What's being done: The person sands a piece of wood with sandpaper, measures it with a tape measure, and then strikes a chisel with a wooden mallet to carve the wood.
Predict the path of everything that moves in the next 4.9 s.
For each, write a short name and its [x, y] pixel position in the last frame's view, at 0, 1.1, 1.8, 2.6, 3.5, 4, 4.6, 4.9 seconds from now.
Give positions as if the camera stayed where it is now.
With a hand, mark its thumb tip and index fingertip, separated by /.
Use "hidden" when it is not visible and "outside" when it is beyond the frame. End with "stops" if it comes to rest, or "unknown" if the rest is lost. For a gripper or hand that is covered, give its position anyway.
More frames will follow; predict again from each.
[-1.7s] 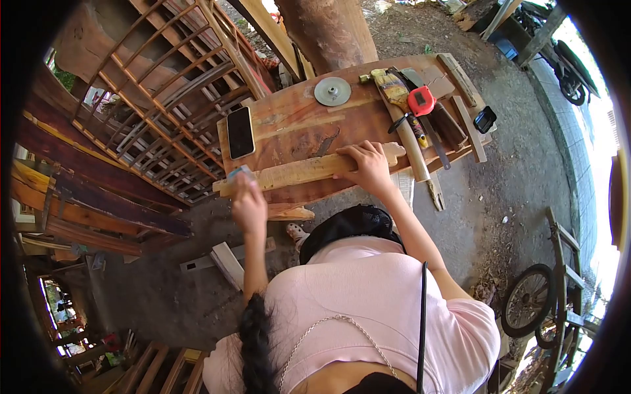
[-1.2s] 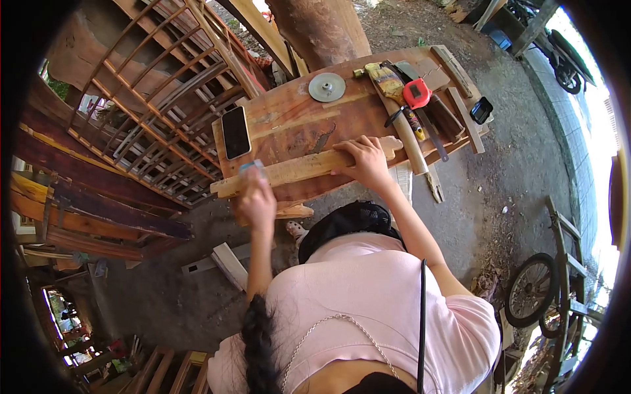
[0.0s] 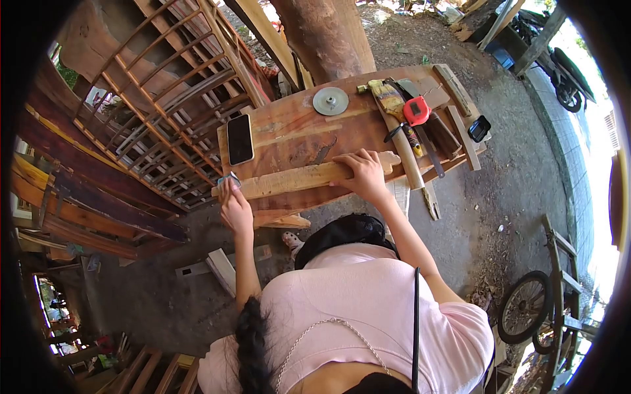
blue sandpaper piece: [229, 181] [224, 185] [277, 169] [243, 181] [243, 180] [225, 183] [230, 181] [270, 175]
left hand: [242, 185]/[234, 176] [242, 188]/[233, 180] [298, 184]/[284, 172] [257, 192]/[250, 182] [257, 191]/[253, 178] [234, 195]/[235, 185] [241, 189]/[242, 182] [269, 187]/[272, 180]
right hand: [333, 184]/[337, 161] [332, 184]/[337, 160] [332, 184]/[336, 159] [332, 184]/[337, 159] [325, 175]/[333, 165] [326, 161]/[334, 160] stops

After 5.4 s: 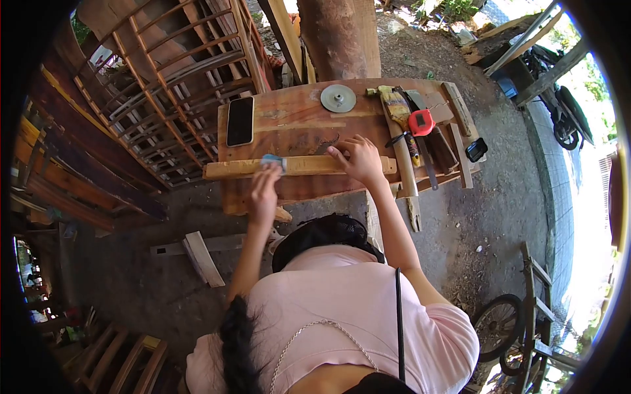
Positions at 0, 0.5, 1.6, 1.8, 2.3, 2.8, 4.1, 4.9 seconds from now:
blue sandpaper piece: [274, 163] [273, 162] [293, 158] [290, 156] [379, 156] [367, 158] [352, 159] [378, 162]
left hand: [268, 175]/[273, 170] [267, 175]/[273, 169] [295, 174]/[298, 164] [276, 181]/[283, 171] [272, 173]/[263, 156] [272, 172]/[264, 155] [268, 175]/[262, 157] [269, 176]/[262, 158]
right hand: [328, 150]/[338, 151] [332, 144]/[338, 148] [313, 159]/[315, 145] [280, 185]/[278, 161] [363, 164]/[358, 158] [351, 167]/[348, 161] [337, 164]/[333, 160] [361, 166]/[356, 159]

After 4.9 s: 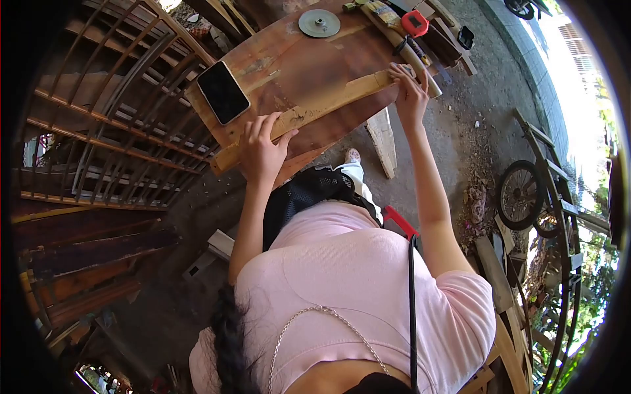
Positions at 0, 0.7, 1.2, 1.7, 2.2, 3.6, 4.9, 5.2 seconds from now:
blue sandpaper piece: [403, 72] [397, 73] [391, 72] [347, 84] [315, 99] [370, 85] [367, 83] [362, 84]
right hand: [388, 82]/[379, 76] [391, 84]/[384, 77] [376, 86]/[370, 82] [343, 99]/[334, 93] [317, 117]/[308, 112] [373, 92]/[365, 90] [371, 96]/[359, 89] [362, 100]/[353, 92]

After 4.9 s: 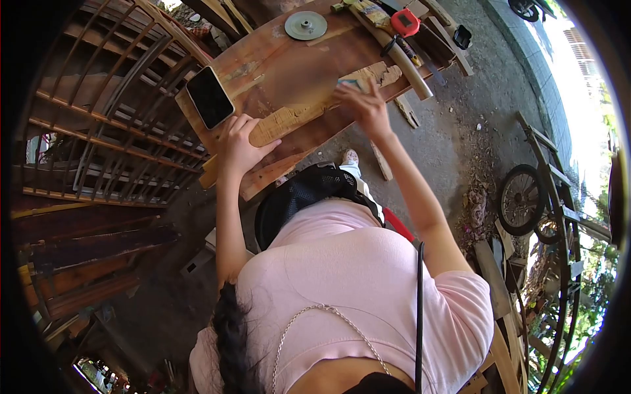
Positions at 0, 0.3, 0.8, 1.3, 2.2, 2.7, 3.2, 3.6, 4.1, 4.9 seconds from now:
blue sandpaper piece: [350, 86] [345, 87] [339, 95] [328, 96] [292, 105] [279, 114] [234, 142] [227, 149] [219, 160] [282, 114]
left hand: [277, 141]/[259, 124] [276, 140]/[260, 124] [277, 141]/[259, 122] [276, 141]/[259, 123] [322, 125]/[308, 103] [310, 123]/[284, 111] [263, 138]/[237, 135] [251, 142]/[227, 144] [253, 143]/[227, 145] [299, 121]/[277, 113]
right hand: [354, 99]/[342, 92] [345, 103]/[335, 95] [341, 105]/[330, 99] [334, 108]/[321, 102] [342, 85]/[336, 77] stops

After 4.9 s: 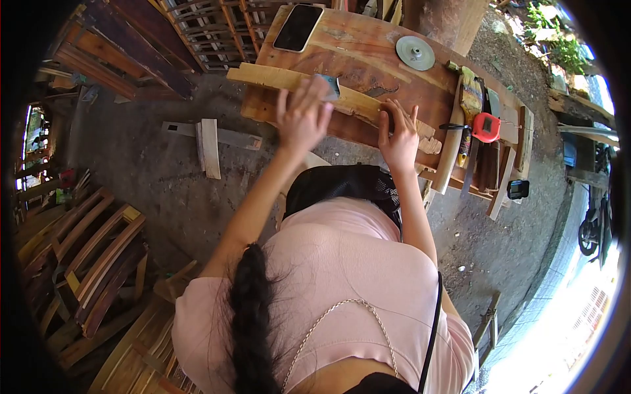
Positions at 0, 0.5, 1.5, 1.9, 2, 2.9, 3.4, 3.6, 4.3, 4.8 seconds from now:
blue sandpaper piece: [325, 87] [357, 113] [309, 89] [284, 82] [241, 75] [390, 82] stops
red tape measure: [485, 127] [485, 127] [485, 127] [485, 127] [485, 127] [487, 128] [490, 126] [490, 117] [329, 98] [348, 95]
left hand: [327, 101]/[321, 81] [348, 112]/[349, 98] [300, 105]/[309, 81] [278, 97]/[282, 78] [247, 90]/[251, 71] [379, 96]/[392, 86] [320, 95]/[334, 91] [315, 91]/[328, 86] [306, 89]/[309, 92] [231, 64]/[232, 65]
right hand: [385, 112]/[385, 106] [385, 112]/[386, 106] [385, 113]/[386, 106] [386, 114]/[387, 107] [388, 116]/[389, 108] [486, 129]/[502, 134] [479, 124]/[500, 122] [480, 118]/[506, 108] [333, 112]/[331, 81] [348, 107]/[352, 79]

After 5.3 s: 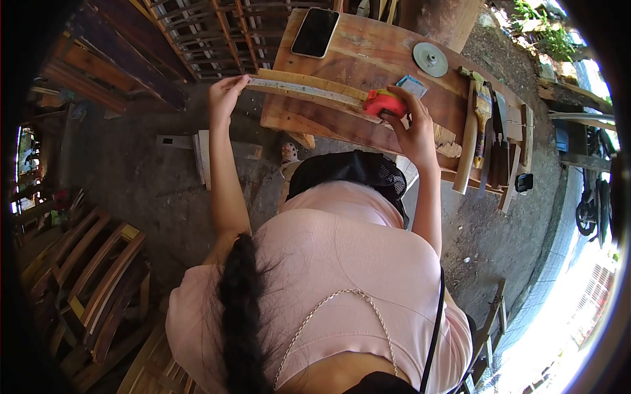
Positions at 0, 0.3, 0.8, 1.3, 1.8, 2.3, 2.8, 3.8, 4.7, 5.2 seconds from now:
red tape measure: [385, 104] [386, 104] [411, 117] [473, 154] [484, 163] stops
right hand: [385, 115]/[392, 89] [387, 116]/[392, 90] [412, 128]/[418, 103] [471, 163]/[480, 142] [482, 168]/[488, 150] [480, 166]/[485, 148] [478, 165]/[483, 147] [476, 166]/[483, 145] [468, 156]/[492, 146] [468, 156]/[488, 150]

